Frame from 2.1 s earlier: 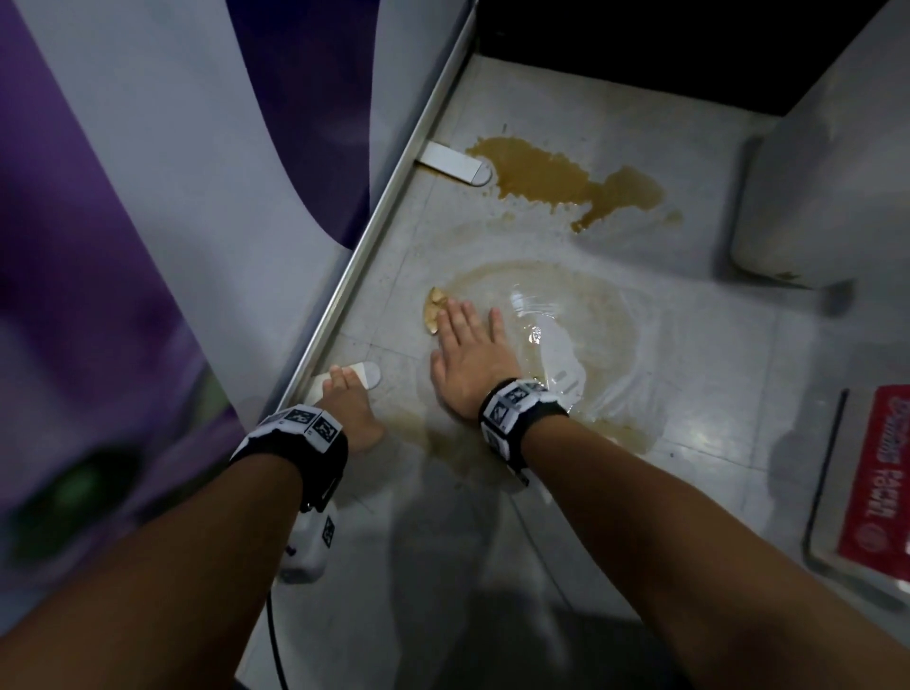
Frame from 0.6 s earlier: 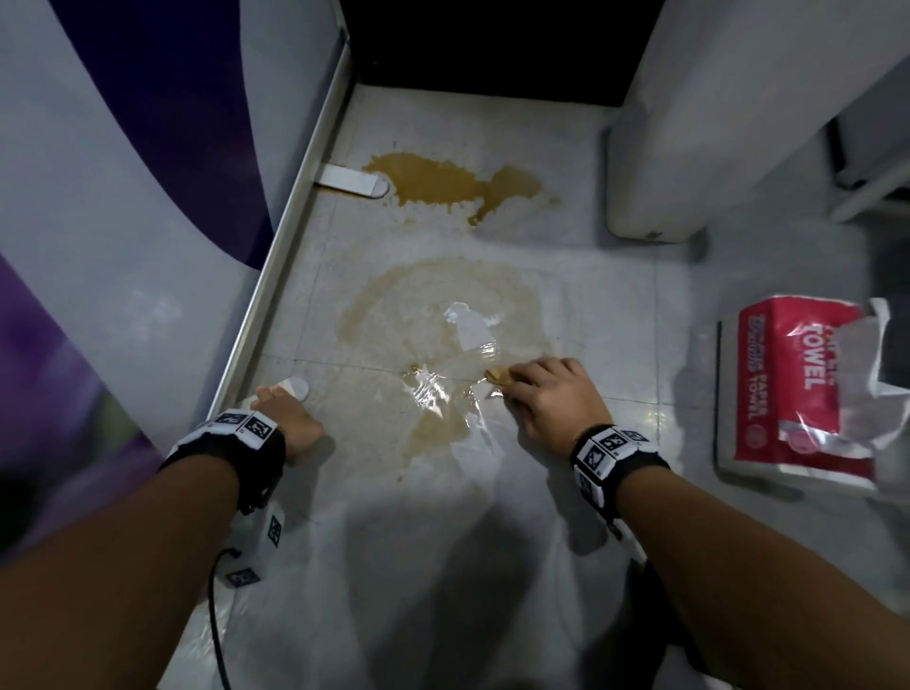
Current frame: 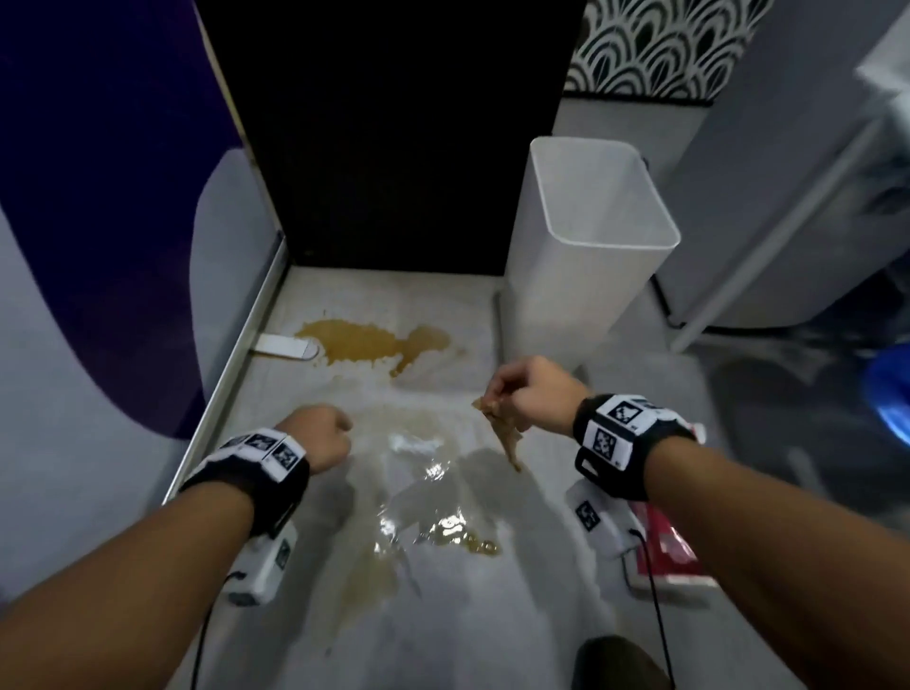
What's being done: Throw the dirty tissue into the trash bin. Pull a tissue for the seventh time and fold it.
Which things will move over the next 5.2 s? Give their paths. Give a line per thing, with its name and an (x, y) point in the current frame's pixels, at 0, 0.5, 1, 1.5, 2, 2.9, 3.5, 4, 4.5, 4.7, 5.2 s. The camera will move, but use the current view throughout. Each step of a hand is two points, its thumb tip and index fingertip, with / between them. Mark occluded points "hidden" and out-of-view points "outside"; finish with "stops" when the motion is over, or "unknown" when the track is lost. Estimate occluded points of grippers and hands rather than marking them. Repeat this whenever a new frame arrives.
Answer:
brown soaked tissue: (502, 427) (669, 294) (614, 163) hidden hidden hidden hidden hidden hidden hidden hidden
white paper tissue: (704, 493) (704, 493) (704, 493) (704, 493) (696, 464) (721, 490) (779, 444) (636, 444) (539, 439) (521, 451) (444, 474)
left hand: (350, 434)/(358, 418) (539, 307)/(562, 219) (544, 302)/(585, 221) (579, 326)/(580, 225) (711, 592)/(654, 449) (721, 605)/(669, 450) (710, 602)/(661, 451) (578, 402)/(630, 436) (485, 412)/(492, 417) (462, 421)/(476, 418) (389, 456)/(397, 432)
right hand: (510, 405)/(495, 408) (686, 278)/(678, 267) (624, 186)/(618, 170) (723, 346)/(723, 355) (690, 474)/(707, 462) (745, 449)/(760, 468) (847, 397)/(861, 437) (742, 411)/(715, 415) (613, 443)/(609, 448) (601, 465)/(589, 455) (532, 440)/(517, 438)

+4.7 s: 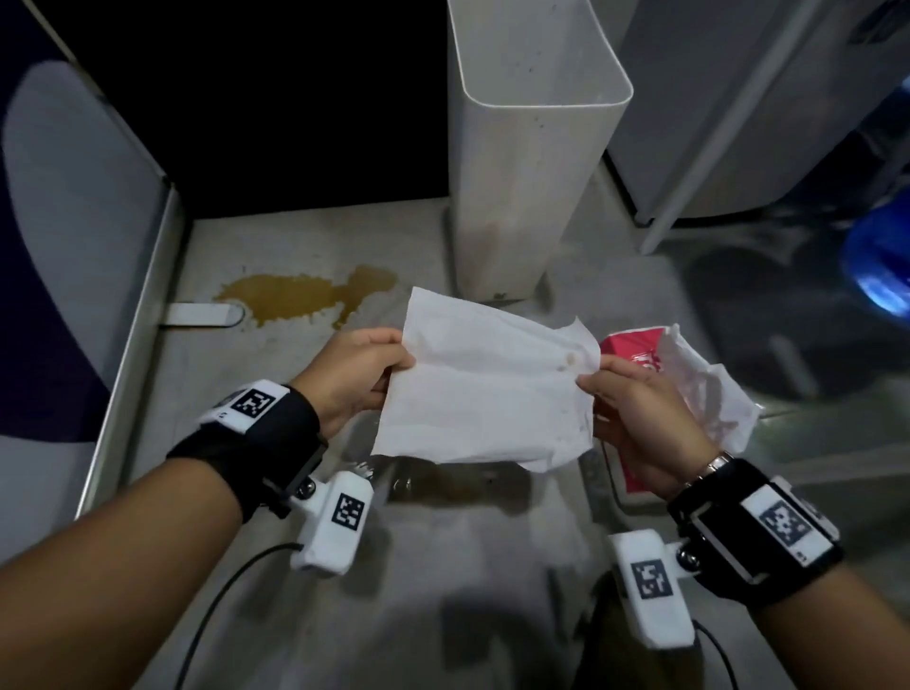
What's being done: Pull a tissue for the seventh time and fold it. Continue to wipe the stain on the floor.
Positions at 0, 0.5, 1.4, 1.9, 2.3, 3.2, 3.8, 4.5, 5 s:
white paper tissue: (486, 384) (398, 426) (365, 454) (384, 476) (407, 454) (389, 370) (294, 383) (229, 511) (285, 611)
left hand: (411, 362)/(428, 355) (325, 417)/(330, 387) (358, 446)/(364, 440) (325, 437)/(350, 438) (345, 455)/(340, 416) (204, 586)/(168, 539) (186, 625)/(154, 547) (164, 626)/(156, 544) (153, 619)/(163, 546)
right hand: (578, 385)/(564, 376) (496, 370)/(479, 370) (384, 445)/(381, 455) (426, 412)/(397, 417) (404, 451)/(395, 442) (363, 394)/(358, 361) (270, 416)/(260, 383) (215, 572)/(195, 544) (309, 651)/(259, 650)

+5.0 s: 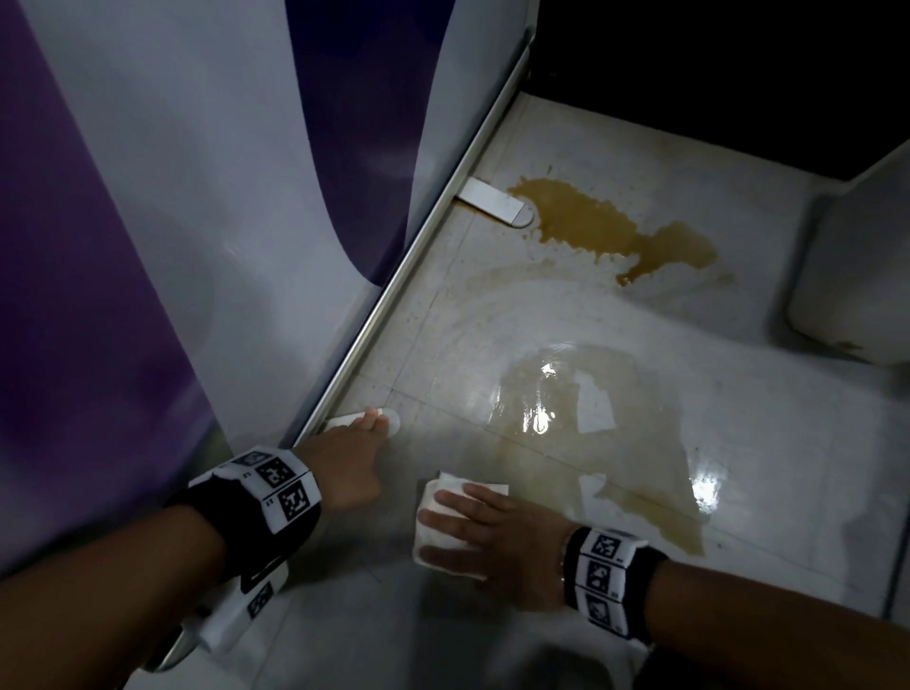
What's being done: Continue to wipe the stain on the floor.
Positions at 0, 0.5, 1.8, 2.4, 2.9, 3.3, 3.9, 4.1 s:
white paper tissue: (455, 521) (492, 407) (548, 487) (608, 396) (613, 496) (647, 381) (704, 494) (703, 506)
left hand: (373, 469)/(390, 406) (381, 471)/(391, 405) (397, 482)/(396, 415) (410, 473)/(402, 409) (381, 504)/(387, 425) (399, 502)/(396, 415) (398, 500)/(385, 419) (374, 484)/(357, 443)
right hand: (469, 574)/(429, 542) (511, 437)/(475, 415) (579, 524)/(540, 503) (594, 433)/(582, 391) (635, 533)/(604, 500) (634, 421)/(622, 379) (709, 548)/(673, 491) (680, 557)/(662, 500)

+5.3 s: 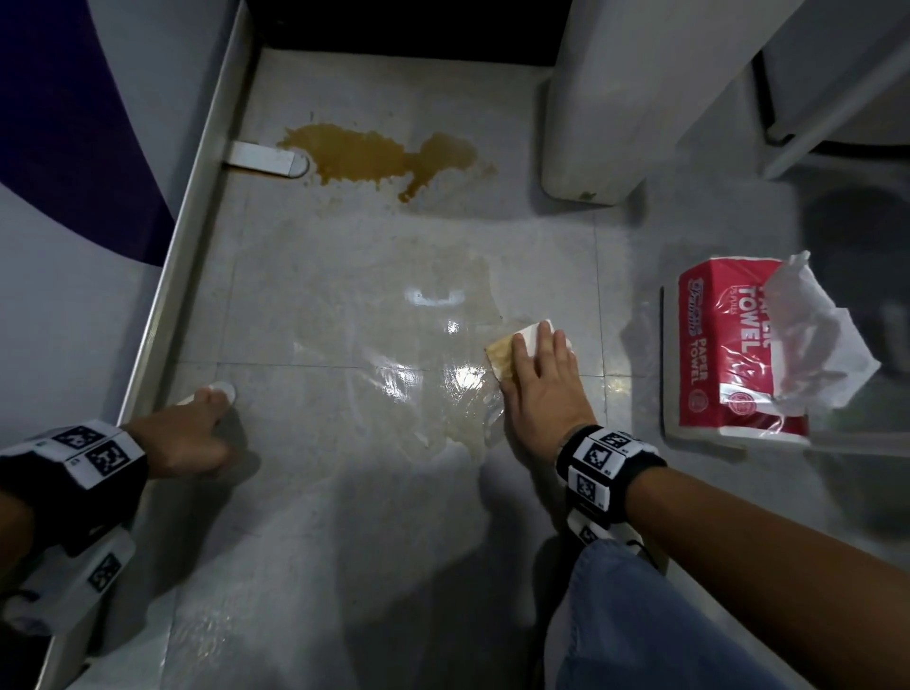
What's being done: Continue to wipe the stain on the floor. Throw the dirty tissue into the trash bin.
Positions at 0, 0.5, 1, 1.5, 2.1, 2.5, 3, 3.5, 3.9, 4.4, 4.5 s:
white paper tissue: (523, 350) (483, 406) (459, 380) (424, 266) (366, 443) (421, 304) (462, 357) (423, 439) (319, 497) (446, 332) (441, 368)
left hand: (227, 463)/(225, 393) (230, 455)/(220, 403) (243, 453)/(226, 381) (239, 462)/(226, 411) (253, 459)/(222, 396) (244, 462)/(224, 399) (237, 455)/(229, 401) (231, 471)/(221, 389) (229, 468)/(214, 389) (233, 461)/(227, 414) (237, 457)/(225, 419)
right hand: (511, 379)/(526, 333) (487, 454)/(482, 398) (478, 409)/(457, 375) (428, 307)/(425, 261) (386, 494)/(360, 445) (416, 343)/(425, 299) (485, 382)/(456, 342) (398, 517)/(408, 457) (349, 512)/(319, 487) (450, 368)/(443, 329) (451, 398)/(437, 358)

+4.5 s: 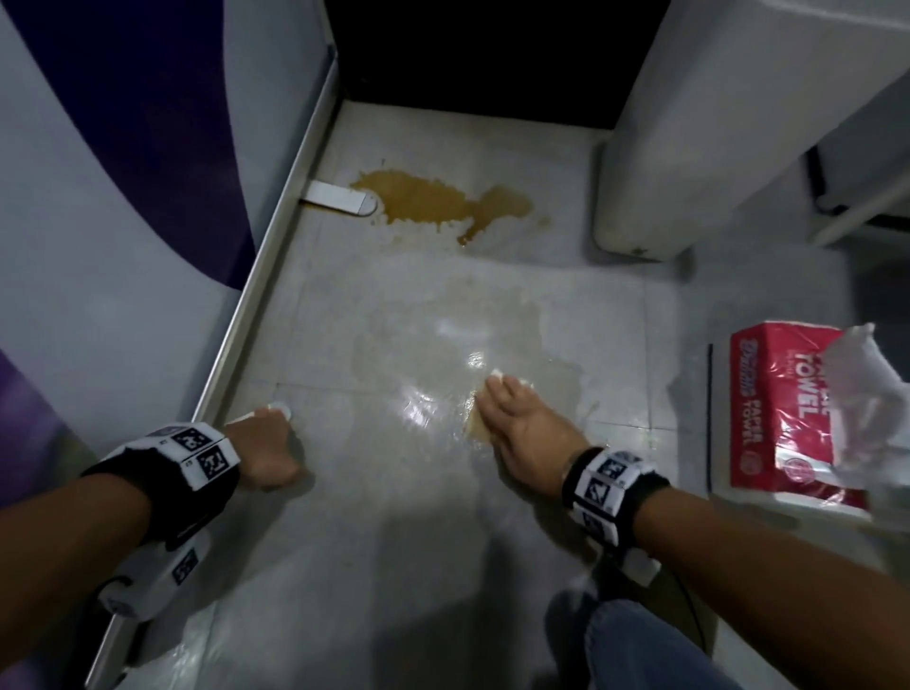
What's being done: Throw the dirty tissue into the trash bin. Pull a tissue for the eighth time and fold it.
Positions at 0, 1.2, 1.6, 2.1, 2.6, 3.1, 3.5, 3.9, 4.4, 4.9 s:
white paper tissue: (488, 405) outside hidden hidden hidden hidden hidden hidden hidden hidden
white paper tissue: (870, 405) (870, 405) (870, 405) (870, 405) (881, 387) outside outside outside (785, 316) (564, 321)
left hand: (296, 477)/(282, 438) (755, 114)/outside (770, 138)/outside (858, 476)/(828, 339) (864, 521)/(810, 350) (855, 523)/(811, 355) (845, 518)/(802, 357) (868, 435)/(809, 333) (754, 289)/(742, 282) (492, 266)/(512, 272)
right hand: (496, 436)/(483, 395) outside outside/(907, 2) (861, 373)/outside (895, 373)/outside outside outside outside outside (683, 336)/(689, 317)

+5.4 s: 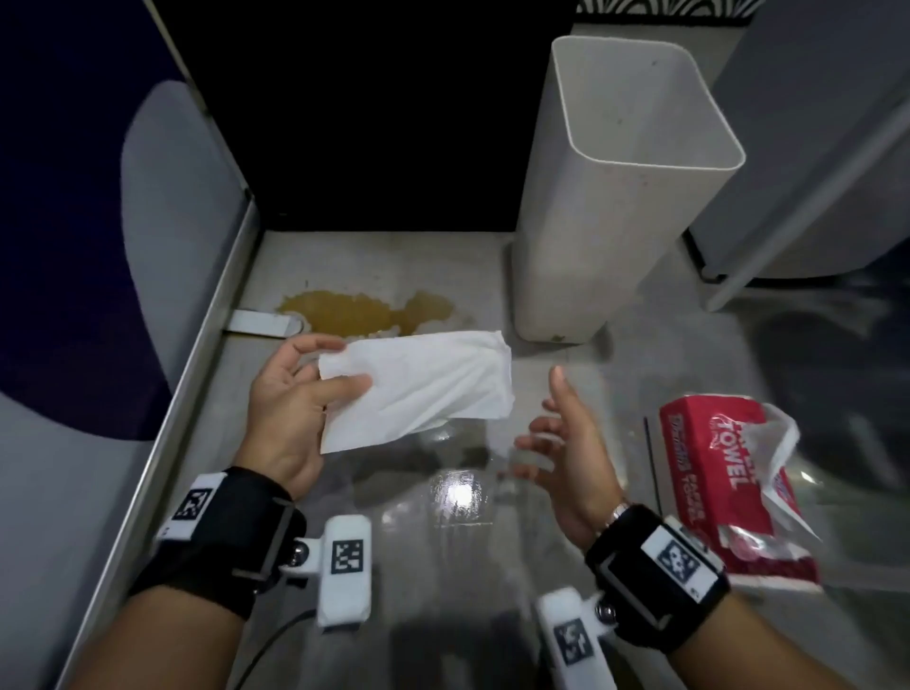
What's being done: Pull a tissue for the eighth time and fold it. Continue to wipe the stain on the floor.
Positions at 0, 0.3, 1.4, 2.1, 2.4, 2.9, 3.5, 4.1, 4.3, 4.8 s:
white paper tissue: (417, 387) (460, 422) (457, 384) (445, 301) (422, 247) (396, 264) (351, 269) (289, 262) (266, 280) (293, 294)
left hand: (369, 386)/(346, 349) (411, 447)/(401, 420) (376, 419)/(393, 407) (290, 472)/(242, 430) (286, 477)/(244, 431) (286, 460)/(243, 427) (299, 454)/(241, 426) (300, 468)/(240, 424) stops
right hand: (545, 373)/(526, 400) (458, 438)/(458, 417) (486, 398)/(475, 395) (446, 335)/(460, 307) (426, 281)/(432, 263) (407, 326)/(410, 295) (355, 315)/(374, 286) (300, 302)/(295, 282) (287, 315)/(272, 299) (321, 337)/(309, 313)

